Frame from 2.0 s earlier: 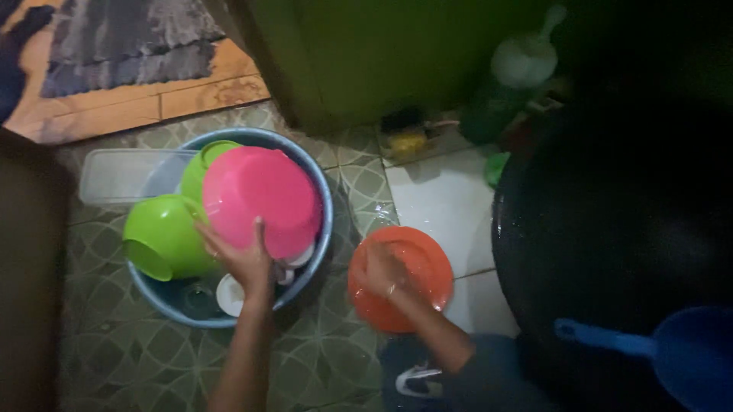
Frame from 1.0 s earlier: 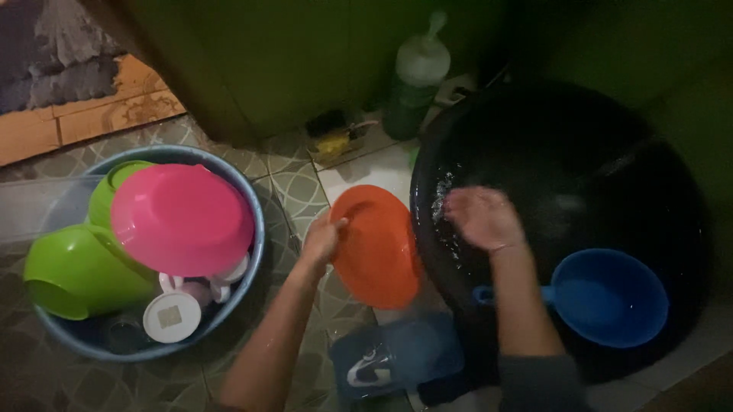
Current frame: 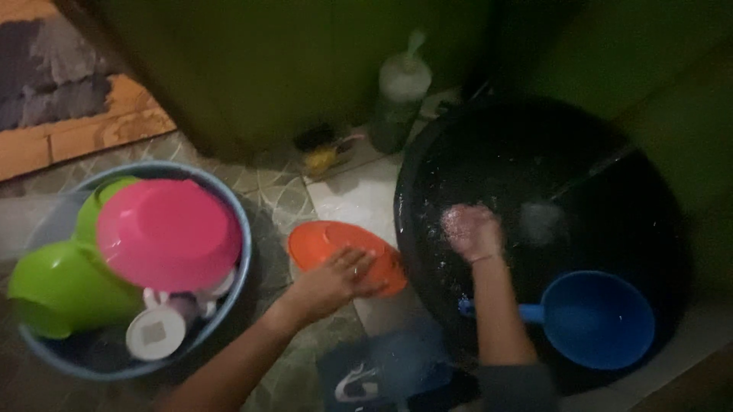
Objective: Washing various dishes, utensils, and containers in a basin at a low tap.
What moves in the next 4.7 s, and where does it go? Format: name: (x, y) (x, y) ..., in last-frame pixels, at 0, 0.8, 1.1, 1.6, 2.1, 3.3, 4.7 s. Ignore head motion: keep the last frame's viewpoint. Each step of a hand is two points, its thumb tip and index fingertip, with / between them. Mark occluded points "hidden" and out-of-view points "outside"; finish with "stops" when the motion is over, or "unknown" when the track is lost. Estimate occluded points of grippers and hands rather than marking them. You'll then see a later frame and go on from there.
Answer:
orange plastic plate: (346, 256) (362, 264) (354, 268) (331, 204) (312, 226) (269, 265) (109, 235)
left hand: (353, 283)/(384, 279) (362, 312)/(392, 311) (365, 299)/(390, 300) (313, 228)/(312, 213) (282, 248)/(297, 238) (290, 254)/(252, 215) (173, 247)/(91, 239)
right hand: (473, 206)/(459, 212) (442, 199)/(431, 200) (436, 212)/(417, 218) (390, 226)/(386, 220) (440, 197)/(426, 205) (383, 224)/(382, 238) (211, 283)/(221, 227)

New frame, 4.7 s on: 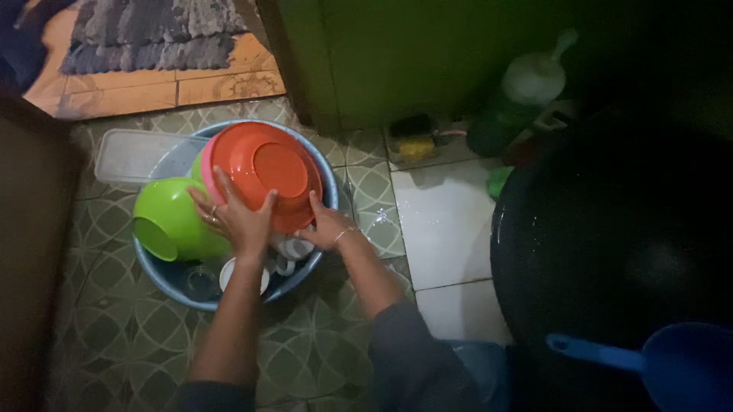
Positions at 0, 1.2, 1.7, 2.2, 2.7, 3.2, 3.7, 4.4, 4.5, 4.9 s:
clear cup with red handle: hidden hidden (425, 263) (454, 266) (447, 249) (454, 247) (461, 280) (221, 249) (205, 247) (201, 237)
left hand: (275, 193)/(214, 166) (408, 294)/(423, 250) (427, 296)/(417, 233) (439, 226)/(457, 239) (431, 227)/(461, 240) (444, 245)/(452, 246) (434, 257)/(442, 260) (243, 270)/(199, 230) (229, 266)/(180, 226) (239, 258)/(149, 216)
right hand: (297, 236)/(316, 186) (594, 214)/(612, 209) (542, 226)/(533, 222) (553, 215)/(545, 214) (588, 209)/(579, 210) (585, 219)/(598, 212) (447, 312)/(424, 290) (455, 253)/(461, 234) (456, 253)/(462, 232) (559, 237)/(581, 221)

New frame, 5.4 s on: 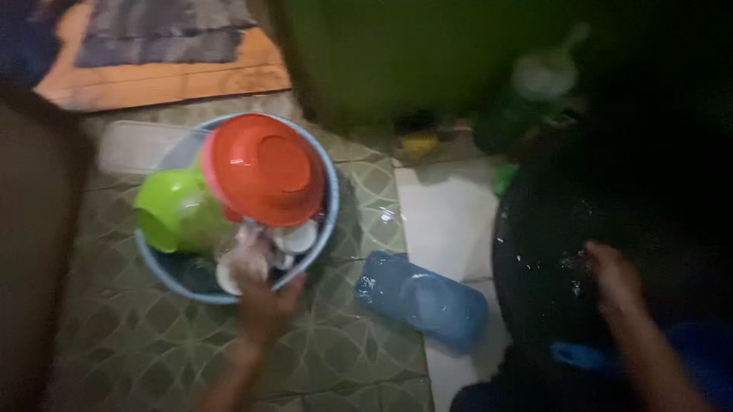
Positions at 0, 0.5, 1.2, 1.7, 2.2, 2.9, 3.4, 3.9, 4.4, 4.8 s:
small clear round tub: (431, 302) (422, 306) (430, 261) (375, 257) (251, 246) (287, 231) (282, 227) (299, 226) stops
translucent blue rectangular container: (420, 301) (420, 301) (420, 301) (420, 301) (420, 301) (420, 301) (410, 291) (410, 274) (410, 275) (404, 238)
left hand: (301, 276)/(266, 247) (414, 329)/(415, 325) (410, 241)/(416, 237) (374, 276)/(361, 229) (269, 248)/(236, 230) (301, 247)/(281, 211) (312, 252)/(285, 218) (360, 274)/(350, 258) (367, 294)/(354, 248) (367, 255)/(367, 233)
right hand: (592, 251)/(599, 249) (573, 239)/(573, 239) (550, 228)/(531, 225) (407, 282)/(411, 230) (294, 284)/(299, 228) (306, 251)/(320, 225) (389, 277)/(396, 238) (416, 267)/(399, 248) (396, 278)/(380, 257) (623, 227)/(614, 235)

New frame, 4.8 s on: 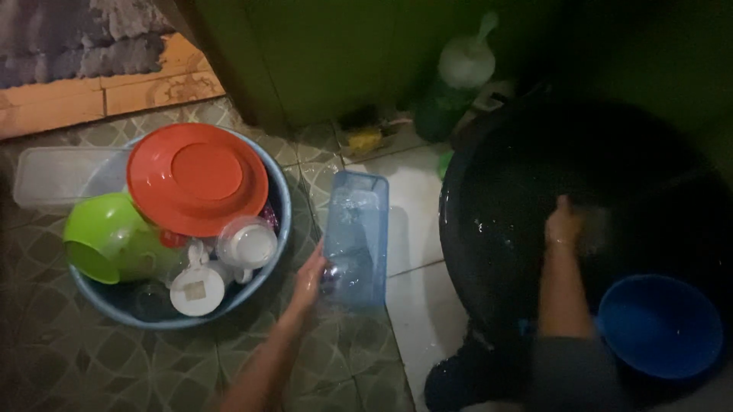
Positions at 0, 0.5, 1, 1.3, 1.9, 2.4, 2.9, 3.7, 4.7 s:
translucent blue rectangular container: (356, 240) (376, 262) (372, 265) (357, 263) (360, 269) (362, 244) (339, 243) (66, 245) (182, 214)
left hand: (327, 263)/(324, 241) (341, 270)/(345, 253) (337, 291)/(335, 263) (329, 300)/(323, 264) (324, 306)/(320, 271) (349, 303)/(342, 256) (338, 290)/(347, 264) (158, 303)/(51, 278) (214, 276)/(173, 227)
right hand: (555, 197)/(549, 205) (544, 199)/(543, 199) (366, 232)/(362, 215) (352, 264)/(342, 249) (347, 258)/(336, 239) (502, 194)/(519, 195) (402, 228)/(415, 199) (157, 196)/(172, 171) (251, 180)/(274, 158)

